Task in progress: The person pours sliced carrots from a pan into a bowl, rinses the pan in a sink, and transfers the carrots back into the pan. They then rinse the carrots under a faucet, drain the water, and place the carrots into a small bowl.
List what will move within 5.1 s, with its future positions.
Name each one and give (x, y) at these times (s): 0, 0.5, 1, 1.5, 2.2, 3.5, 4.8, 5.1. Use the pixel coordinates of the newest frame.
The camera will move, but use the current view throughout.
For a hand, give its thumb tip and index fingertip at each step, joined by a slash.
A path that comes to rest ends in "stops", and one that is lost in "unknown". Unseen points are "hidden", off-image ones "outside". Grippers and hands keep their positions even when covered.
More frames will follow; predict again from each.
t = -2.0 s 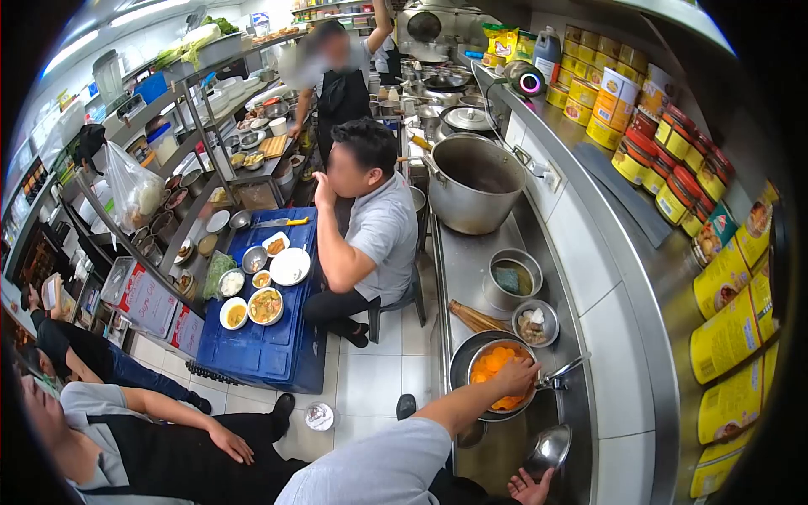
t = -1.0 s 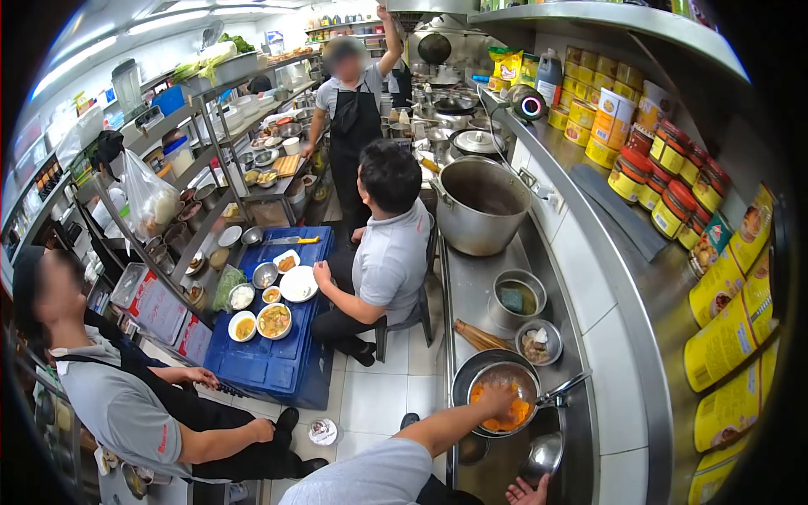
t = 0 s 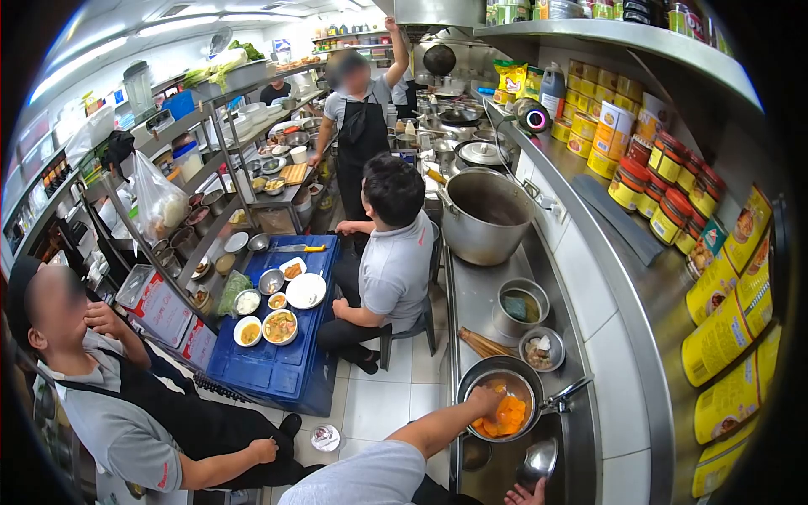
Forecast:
small steel bowl: (539, 462) (537, 463) (536, 463) (532, 458) (499, 436) (460, 401) (475, 426) (472, 424)
handful of carrot slices: hidden hidden (495, 397) (512, 387) (505, 448) (458, 408) (472, 430) (469, 430)
left hand: (493, 421)/(503, 388) (497, 420)/(503, 393) (500, 417)/(505, 393) (522, 394)/(517, 381) (499, 455)/(514, 437) (228, 443)/(228, 447) (334, 469)/(331, 473) (332, 471)/(329, 475)
right hand: (542, 480)/(533, 477) (540, 480)/(527, 479) (541, 480)/(535, 479) (527, 479)/(532, 477) (490, 468)/(503, 466) (463, 437)/(471, 430) (470, 461)/(485, 454) (468, 460)/(483, 453)

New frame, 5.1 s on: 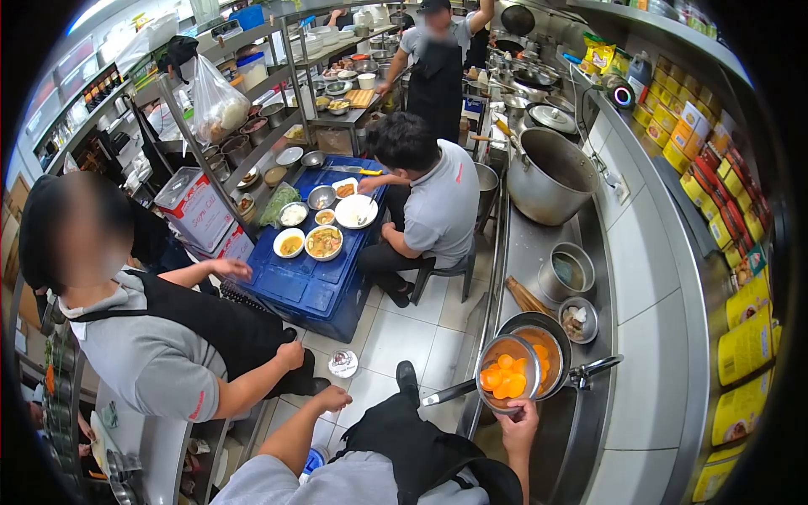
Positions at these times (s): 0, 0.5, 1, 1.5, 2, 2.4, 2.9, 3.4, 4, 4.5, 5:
small steel bowl: (508, 372) (513, 374) (558, 410) (551, 428) (545, 428) (548, 426) (537, 427) (537, 429) hidden hidden (546, 427)
handful of carrot slices: (504, 377) (509, 378) (555, 412) (548, 432) (543, 432) (545, 431) (535, 431) (535, 433) hidden hidden (542, 432)
left hand: (351, 397)/(346, 401) (354, 401)/(349, 404) (467, 349)/(459, 351) (549, 361)/(551, 346) (540, 383)/(546, 372) (525, 389)/(536, 377) (513, 374)/(530, 355) (513, 360)/(531, 345) unknown
right hand: (495, 409)/(510, 405) (502, 411)/(516, 406) (534, 437)/(550, 437) (535, 452)/(545, 454) (531, 451)/(542, 452) (534, 450)/(545, 450) (523, 450)/(535, 450) (522, 454)/(534, 455) unknown

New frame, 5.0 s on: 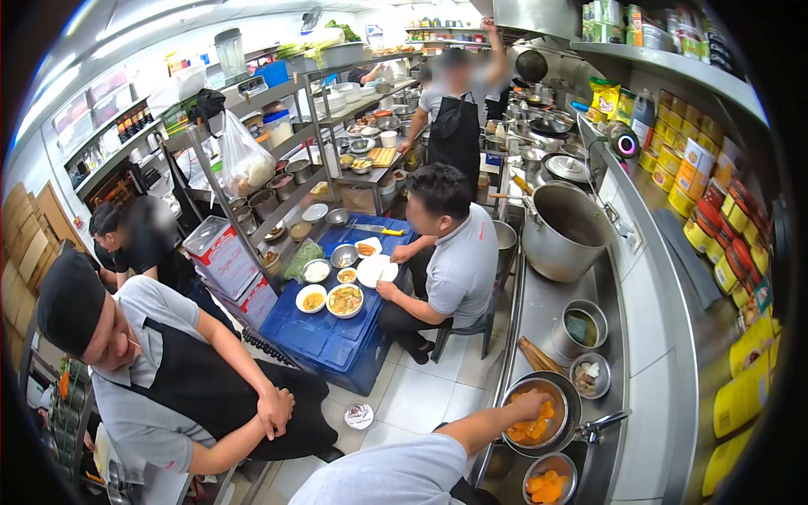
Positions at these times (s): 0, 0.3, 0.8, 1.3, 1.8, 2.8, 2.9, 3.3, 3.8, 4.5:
small steel bowl: (550, 481) (547, 477) (526, 462) (532, 457) (536, 479) (539, 485) (540, 485) (539, 483) (534, 482) (532, 482)
handful of carrot slices: (542, 408) (555, 401) (531, 469) (539, 459) hidden hidden hidden hidden hidden hidden
left hand: (539, 410)/(549, 395) (556, 406)/(563, 392) (534, 470)/(551, 460) (533, 462)/(546, 453) (550, 434)/(564, 418) (530, 430)/(549, 411) (529, 433)/(544, 421) (522, 427)/(534, 419) (515, 424)/(525, 418) (515, 422)/(526, 417)
right hand: (532, 504)/(544, 504) (532, 501)/(545, 499) (516, 492)/(527, 488) (518, 485)/(529, 482) (520, 503)/(532, 502) outside outside outside/(538, 504) stops

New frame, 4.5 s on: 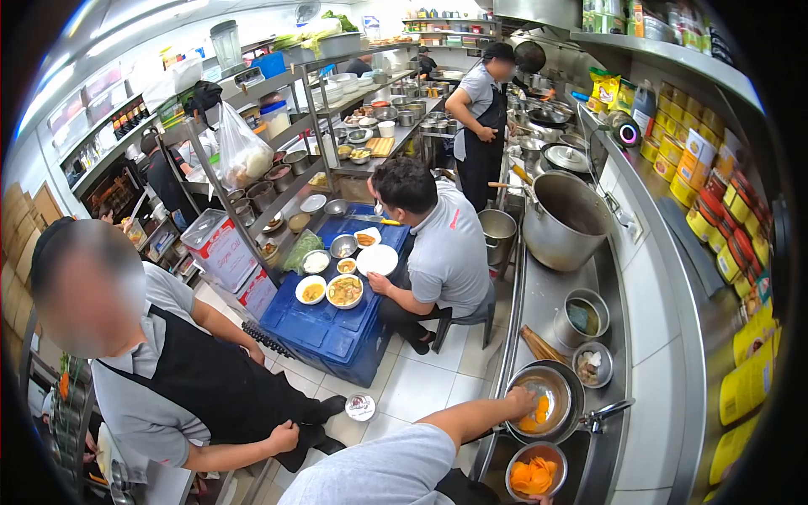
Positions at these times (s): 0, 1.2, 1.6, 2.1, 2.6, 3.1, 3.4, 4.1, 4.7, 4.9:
small steel bowl: (537, 472) (543, 469) (538, 472) (540, 471) (541, 471) (541, 466) (546, 458) (546, 456) (552, 470) (550, 471)
handful of carrot slices: hidden hidden hidden hidden (532, 410) (542, 401) (557, 398) (563, 443) hidden hidden
left hand: (519, 412)/(529, 407) (525, 412)/(532, 399) (517, 419)/(529, 405) (524, 419)/(533, 412) (520, 414)/(531, 412) (541, 404)/(546, 396) (558, 404)/(562, 401) (557, 434)/(568, 437) (550, 420)/(552, 413) (534, 421)/(536, 416)
right hand: (525, 496)/(537, 495) (528, 495)/(540, 492) (523, 497)/(536, 494) (525, 496)/(540, 493) (522, 494)/(538, 494) (524, 492)/(540, 490) (529, 486)/(545, 483) (529, 482)/(544, 478) (532, 494)/(546, 492) (530, 494)/(544, 493)

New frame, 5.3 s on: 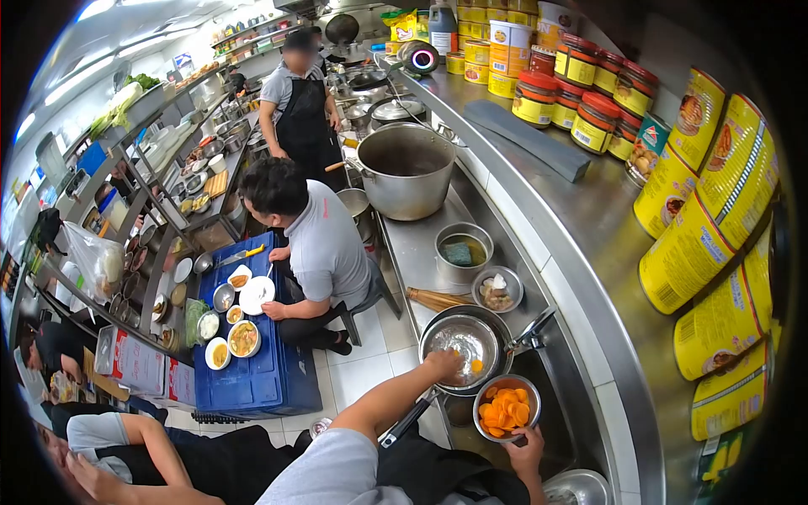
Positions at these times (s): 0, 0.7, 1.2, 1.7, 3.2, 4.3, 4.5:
left hand: (461, 379)/(459, 359) (450, 381)/(449, 365) (450, 386)/(456, 374) (457, 370)/(456, 365) (467, 381)/(465, 363) (435, 375)/(438, 372) (434, 375)/(437, 373)

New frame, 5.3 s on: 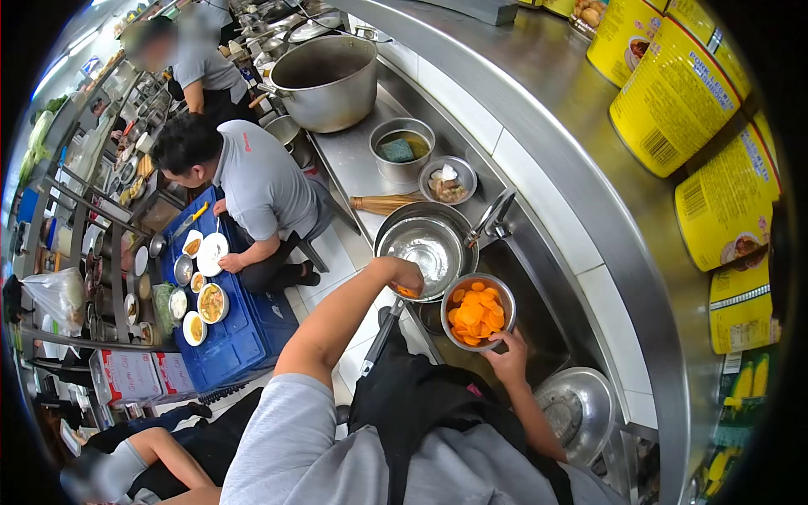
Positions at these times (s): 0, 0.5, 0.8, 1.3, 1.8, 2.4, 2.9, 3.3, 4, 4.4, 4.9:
small steel bowl: (478, 312) (474, 312) (473, 314) (472, 312) (431, 320) (271, 312) (216, 333) (190, 328) (142, 293) (140, 287) (138, 284)
handful of carrot slices: (407, 289) (411, 286) (433, 264) hidden hidden hidden hidden hidden hidden hidden hidden
left hand: (417, 290)/(417, 291) (418, 291)/(422, 285) (439, 272)/(444, 266) (446, 284)/(446, 274) (398, 311)/(400, 314) (264, 335)/(271, 331) (227, 348)/(229, 346) (201, 339)/(203, 338) (148, 300)/(149, 300) (144, 292)/(146, 292) (143, 291)/(145, 290)
right hand: (483, 348)/(494, 337) (481, 348)/(491, 337) (482, 348)/(490, 336) (480, 348)/(489, 337) (464, 349)/(470, 339) (431, 331)/(429, 326) (358, 309)/(358, 303) (275, 273)/(272, 264) (229, 210)/(237, 183) (225, 217)/(229, 185) (223, 220)/(226, 189)

